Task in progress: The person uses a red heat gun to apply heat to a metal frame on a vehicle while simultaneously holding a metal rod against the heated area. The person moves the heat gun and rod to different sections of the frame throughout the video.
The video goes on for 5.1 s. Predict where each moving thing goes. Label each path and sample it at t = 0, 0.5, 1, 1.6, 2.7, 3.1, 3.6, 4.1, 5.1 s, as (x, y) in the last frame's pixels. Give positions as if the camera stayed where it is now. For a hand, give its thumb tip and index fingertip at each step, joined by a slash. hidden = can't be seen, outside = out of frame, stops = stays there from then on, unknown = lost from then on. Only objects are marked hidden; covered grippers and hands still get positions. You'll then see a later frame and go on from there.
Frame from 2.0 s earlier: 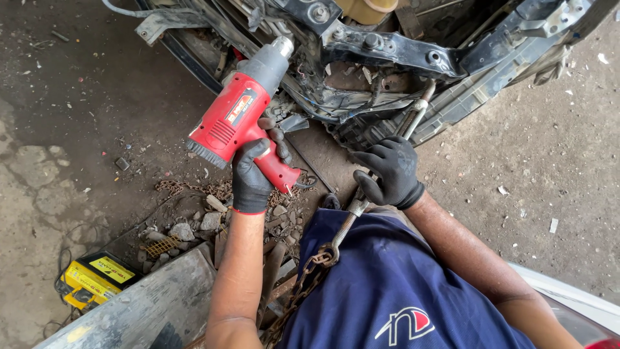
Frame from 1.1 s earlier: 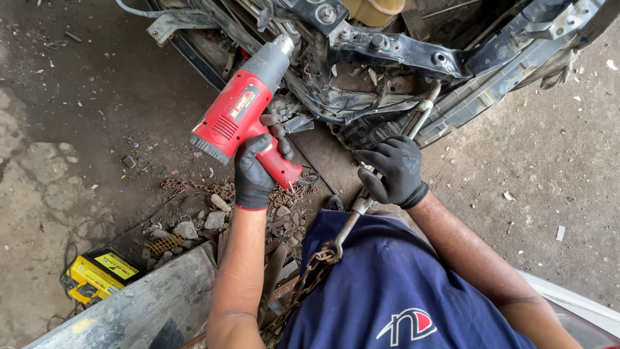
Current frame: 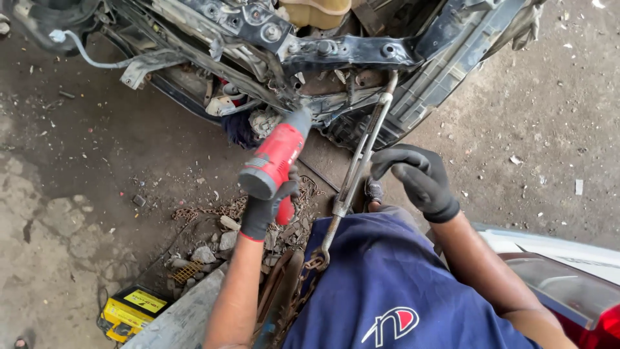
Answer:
red heat gun: (278, 155) (333, 162) (393, 167) (481, 154) (539, 98) (539, 94) (555, 88) (559, 86) (552, 81)
metal turnbuckle rod: (361, 161) (361, 161) (361, 161) (361, 161) (353, 134) stops
left hand: (293, 183)/(292, 169) (340, 187)/(339, 178) (391, 197)/(391, 186) (364, 134)/(367, 138) (381, 124)/(364, 127) (384, 124)/(366, 125) (381, 126)/(366, 129) (379, 129)/(363, 131) (382, 130)/(366, 134)
right hand: (399, 168)/(378, 161) (350, 190)/(341, 182) (372, 179)/(372, 186) (456, 181)/(452, 156) (503, 128)/(504, 112) (504, 129)/(513, 98) (528, 115)/(522, 94) (528, 114)/(524, 90) (525, 110)/(517, 86)

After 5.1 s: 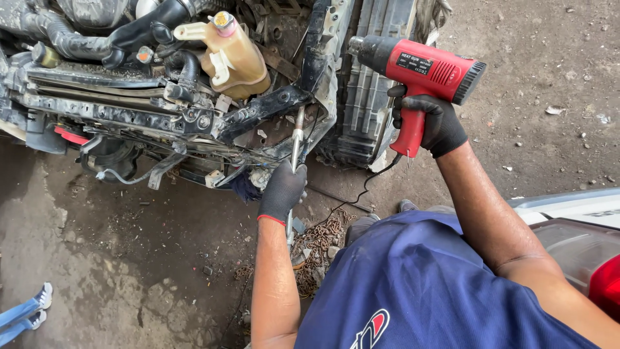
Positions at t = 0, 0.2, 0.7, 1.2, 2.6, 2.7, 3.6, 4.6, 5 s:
right hand: (406, 105)/(397, 84) (405, 105)/(395, 89) (402, 112)/(398, 98) (417, 108)/(405, 103) (411, 111)/(405, 94) stops

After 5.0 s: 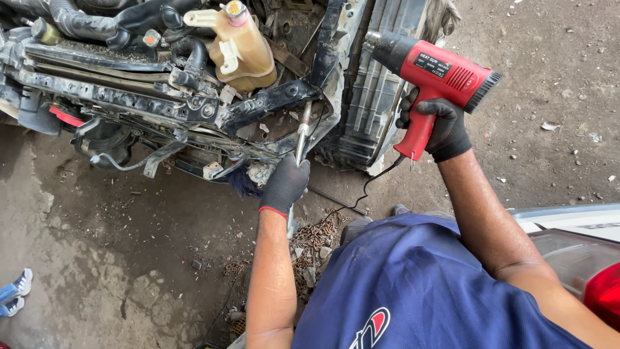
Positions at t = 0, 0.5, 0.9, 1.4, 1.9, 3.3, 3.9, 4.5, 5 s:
red heat gun: (435, 70) (436, 69) (438, 68) (438, 69) (434, 70) (426, 79) (435, 69) (437, 63) (443, 59)
right hand: (421, 108)/(414, 94) (422, 107)/(415, 93) (422, 107)/(416, 93) (423, 107)/(417, 92) (420, 109)/(414, 93) (417, 117)/(410, 95) (422, 107)/(416, 88) (423, 100)/(416, 82) (427, 97)/(421, 82)

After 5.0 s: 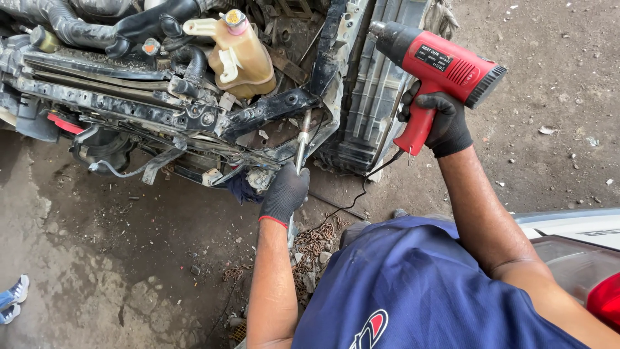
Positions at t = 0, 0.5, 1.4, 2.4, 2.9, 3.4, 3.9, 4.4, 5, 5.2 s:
red heat gun: (438, 65) (435, 66) (430, 71) (425, 75) (419, 80) (419, 94) (420, 96) (422, 79) (427, 76) (428, 76)
metal turnbuckle rod: (296, 177) (297, 177) (297, 178) (296, 175) (298, 175) (303, 178) (302, 174) (308, 180) (310, 184) (312, 187)
left hand: (308, 170)/(298, 171) (308, 169)/(298, 170) (308, 168)/(300, 170) (306, 167)/(298, 170) (306, 168)/(295, 169) (313, 169)/(301, 175) (311, 172)/(296, 153) (315, 182)/(307, 178) stops
right hand: (422, 102)/(416, 87) (420, 103)/(414, 88) (417, 107)/(410, 91) (413, 111)/(407, 98) (409, 121)/(403, 105) (408, 136)/(405, 115) (406, 137)/(408, 116) (415, 116)/(410, 108) (423, 111)/(418, 106) (424, 111)/(420, 108)

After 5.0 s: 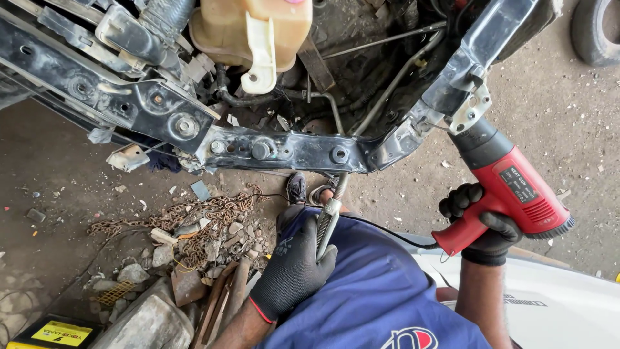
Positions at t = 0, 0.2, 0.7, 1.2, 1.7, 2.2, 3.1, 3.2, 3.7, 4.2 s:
red heat gun: (510, 182) (511, 184) (509, 185) (504, 186) (502, 186) (498, 187) (492, 172) (493, 171) (501, 170) (496, 168)
metal turnbuckle rod: (322, 242) (322, 244) (322, 247) (317, 248) (318, 248) (318, 244) (305, 239) (308, 241) (301, 237) (310, 228)
left hand: (333, 249)/(317, 227) (332, 250)/(316, 222) (331, 253)/(309, 217) (327, 255)/(303, 218) (328, 254)/(304, 216) (329, 251)/(308, 215) (328, 226)/(310, 208) (332, 227)/(314, 206) (341, 194)/(321, 189) (346, 193)/(330, 189)
right hand: (488, 219)/(477, 202) (491, 223)/(478, 205) (489, 223)/(476, 203) (484, 224)/(472, 206) (482, 224)/(470, 205) (478, 224)/(466, 205) (468, 206)/(462, 182) (468, 205)/(462, 180) (473, 202)/(471, 176) (465, 202)/(462, 178)

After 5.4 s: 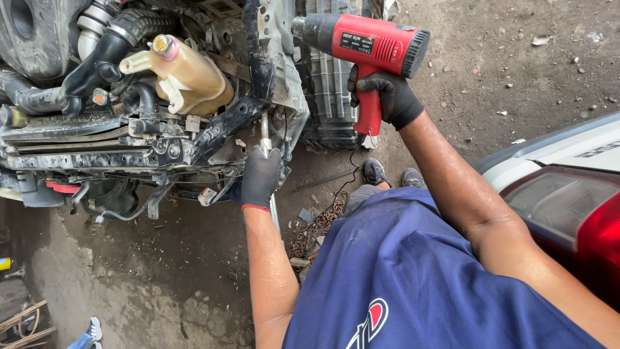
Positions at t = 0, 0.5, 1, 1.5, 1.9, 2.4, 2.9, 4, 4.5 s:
red heat gun: (364, 45) (365, 47) (356, 56) (357, 60) (358, 63) (357, 64) (353, 66) (360, 61) (366, 60)
metal turnbuckle rod: (269, 182) (269, 182) (272, 182) (271, 183) (270, 183) (269, 182) (270, 183) (272, 182) (269, 206)
right hand: (363, 86)/(354, 75) (362, 88)/(355, 78) (348, 89)/(347, 83) (347, 88)/(347, 88) (349, 91)/(349, 91) (349, 93)/(348, 91) (346, 95)/(345, 92) (363, 91)/(359, 84) (382, 85)/(372, 79)

